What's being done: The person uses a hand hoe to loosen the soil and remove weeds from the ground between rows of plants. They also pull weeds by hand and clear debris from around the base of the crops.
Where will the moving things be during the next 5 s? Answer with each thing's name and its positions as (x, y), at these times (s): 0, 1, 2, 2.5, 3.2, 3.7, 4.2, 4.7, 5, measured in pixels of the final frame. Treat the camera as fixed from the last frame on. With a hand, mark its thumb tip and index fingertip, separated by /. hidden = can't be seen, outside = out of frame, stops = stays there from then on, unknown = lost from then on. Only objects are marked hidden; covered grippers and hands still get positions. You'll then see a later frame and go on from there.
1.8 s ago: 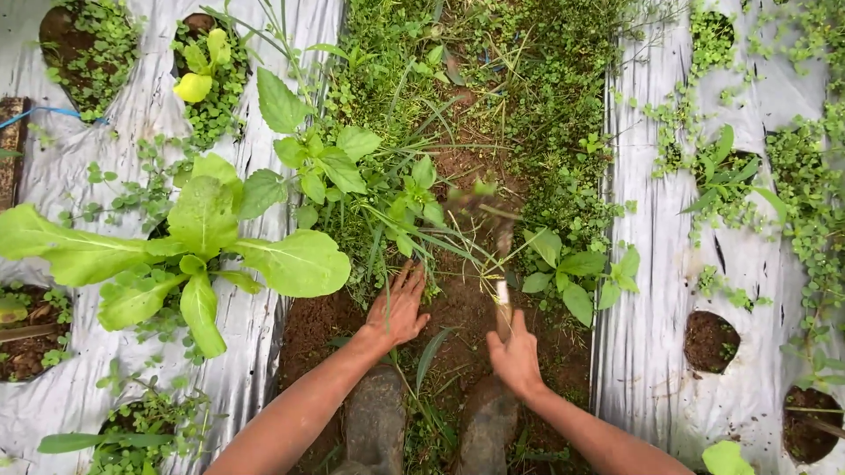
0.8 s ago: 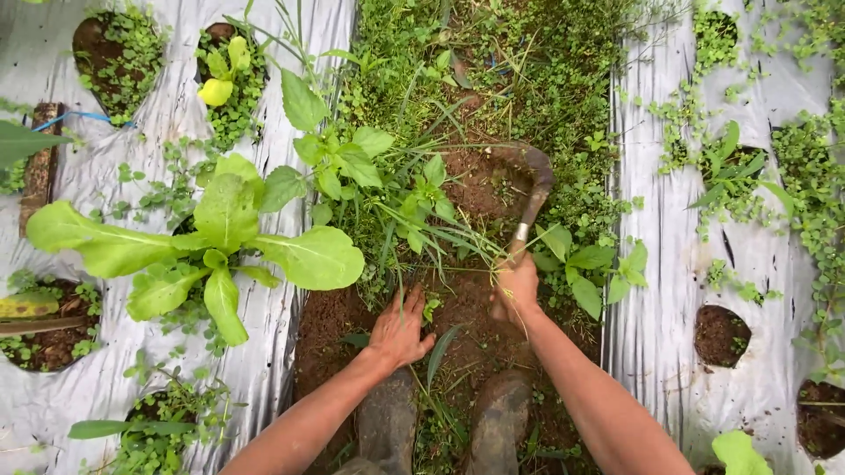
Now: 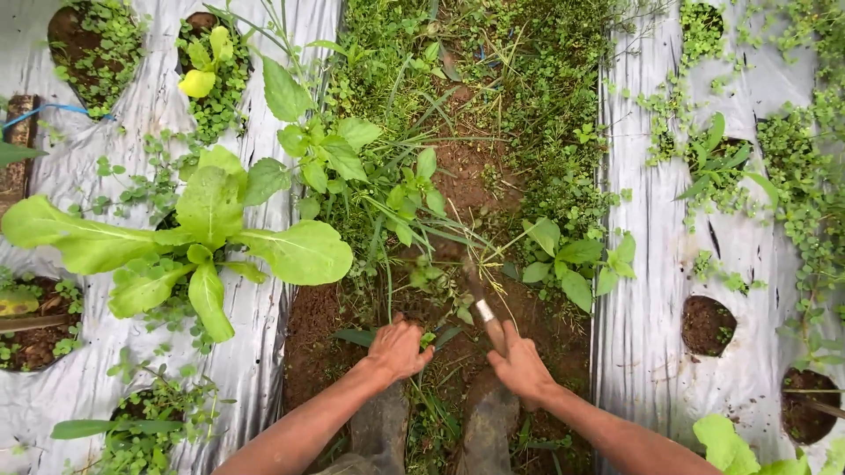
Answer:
hand hoe with wooden handle: (483, 310) (493, 313) (508, 325) (488, 302) (515, 303) (526, 346) (509, 356) (548, 300) (547, 298)
left hand: (426, 354)/(413, 348) (433, 363)/(415, 367) (432, 368)/(410, 371) (429, 312)/(414, 271) (456, 378)/(440, 345) (459, 328)/(474, 288) (463, 335)/(469, 291) (437, 321)/(425, 279) (459, 344)/(434, 302)
right hand: (483, 359)/(493, 335) (501, 355)/(501, 331) (510, 370)/(520, 353) (498, 348)/(500, 322) (514, 345)/(518, 332) (542, 404)/(539, 384) (526, 421)/(528, 391) (549, 365)/(554, 346) (545, 351)/(553, 338)

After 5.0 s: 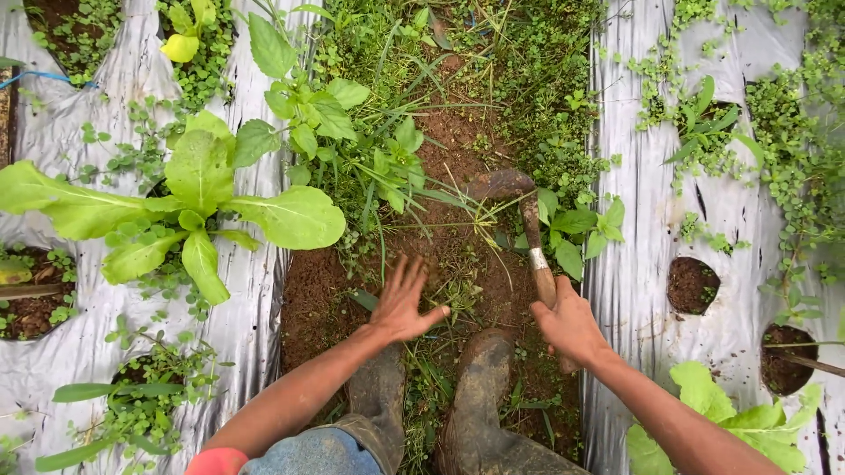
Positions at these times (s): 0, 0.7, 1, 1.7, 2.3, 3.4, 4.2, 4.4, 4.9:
hand hoe with wooden handle: (537, 259) (544, 254) (565, 241) (532, 287) (536, 296) (546, 294) (487, 290) (469, 302) (469, 302)
left hand: (451, 307)/(426, 268) (412, 277)/(419, 255) (416, 259)/(409, 227) (407, 273)/(399, 263) (441, 324)/(437, 304) (443, 318)/(440, 310) (442, 340)/(445, 321) (435, 332)/(442, 310) (457, 292)/(459, 263)
right hand: (535, 309)/(543, 297) (544, 300)/(551, 289) (558, 292)/(566, 280) (538, 332)/(544, 320) (536, 338)/(545, 323) (558, 343)/(562, 328) (472, 336)/(482, 328) (477, 335)/(483, 321) (547, 262)/(543, 260)

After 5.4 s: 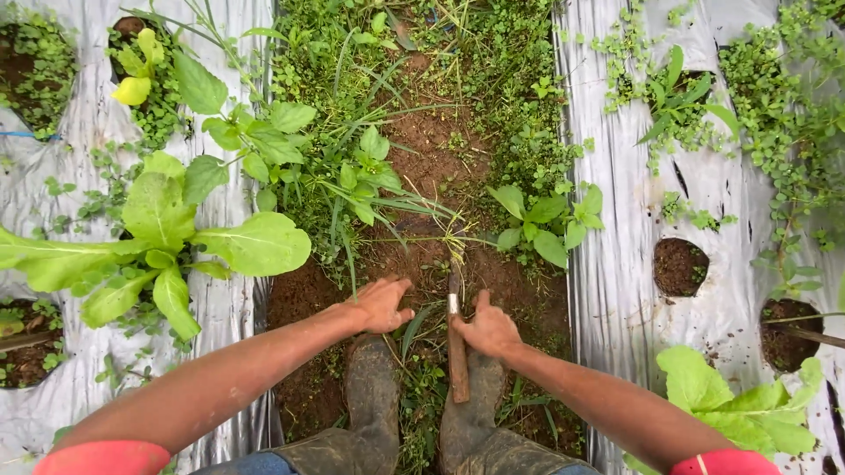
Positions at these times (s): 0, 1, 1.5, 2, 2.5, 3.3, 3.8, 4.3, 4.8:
hand hoe with wooden handle: (453, 303) (502, 240) (493, 260) (491, 262) (473, 296) (477, 320) (471, 324) (478, 319) (478, 319)
left hand: (411, 318)/(411, 292) (398, 329)/(398, 310) (401, 334)/(399, 316) (402, 330)/(400, 314) (397, 335)/(396, 318) (412, 350)/(412, 333) (419, 355)/(420, 336) (479, 275)/(476, 239) (497, 259)/(496, 237)
right hand: (452, 328)/(471, 313) (489, 260)/(495, 257) (485, 278)/(491, 277) (480, 287)/(484, 282) (471, 308)/(475, 300) (478, 339)/(481, 324) (467, 347)/(476, 335) (590, 206)/(601, 204) (582, 222)/(592, 223)

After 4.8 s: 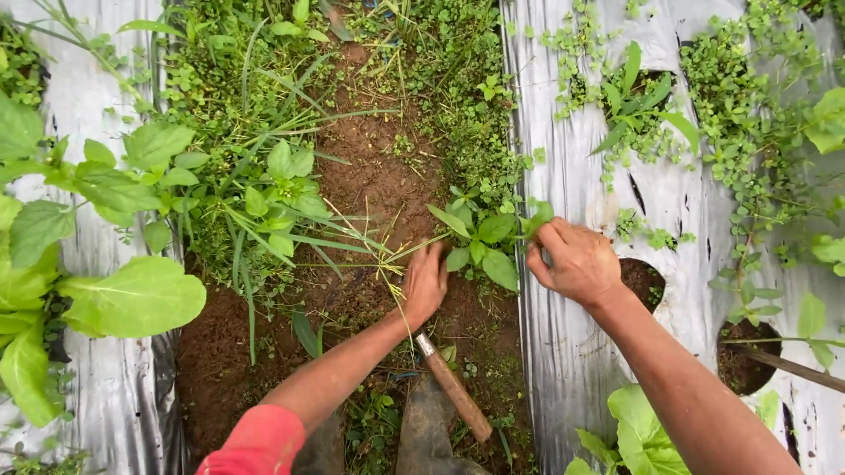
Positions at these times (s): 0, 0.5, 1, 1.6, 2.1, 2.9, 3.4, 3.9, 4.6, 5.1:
broad-leaved green weed: (478, 240) (450, 229) (469, 201) (475, 224) (402, 253) (420, 193) (467, 245) (454, 178) (456, 160) (451, 184)
left hand: (448, 271)/(446, 247) (448, 251)/(453, 246) (475, 224)/(483, 239) (512, 240)/(477, 223) (430, 256)/(439, 270) (429, 215)/(421, 203) (466, 272)/(465, 252) (478, 206)/(473, 189) (482, 191)/(468, 182) (475, 200)/(468, 193)

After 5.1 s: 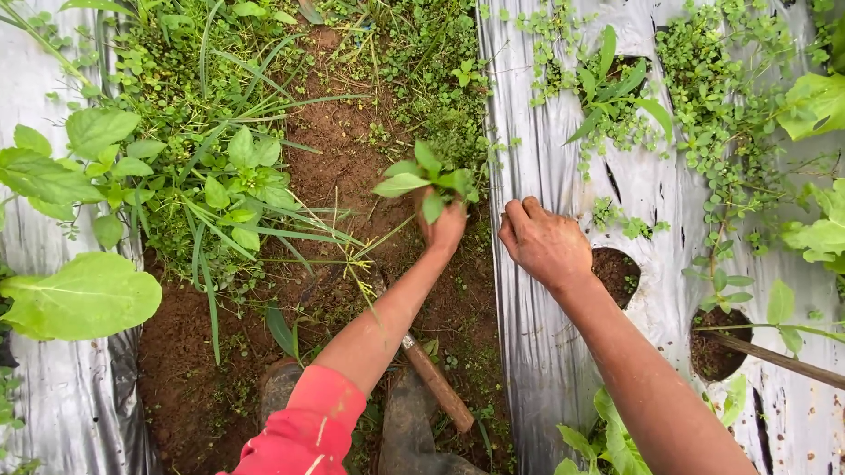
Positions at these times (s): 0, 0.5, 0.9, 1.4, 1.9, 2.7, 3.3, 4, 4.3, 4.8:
broad-leaved green weed: (428, 179) (370, 186) (467, 137) (415, 162) (455, 137) (449, 172) (447, 233) (451, 263) (439, 235) (432, 223)
left hand: (454, 196)/(447, 189) (407, 180)/(403, 194) (496, 152)/(453, 110) (452, 165)/(445, 173) (476, 146)/(446, 138) (439, 190)/(438, 191) (430, 241)/(429, 211) (429, 280)/(439, 244) (420, 250)/(422, 219) (417, 235)/(419, 214)

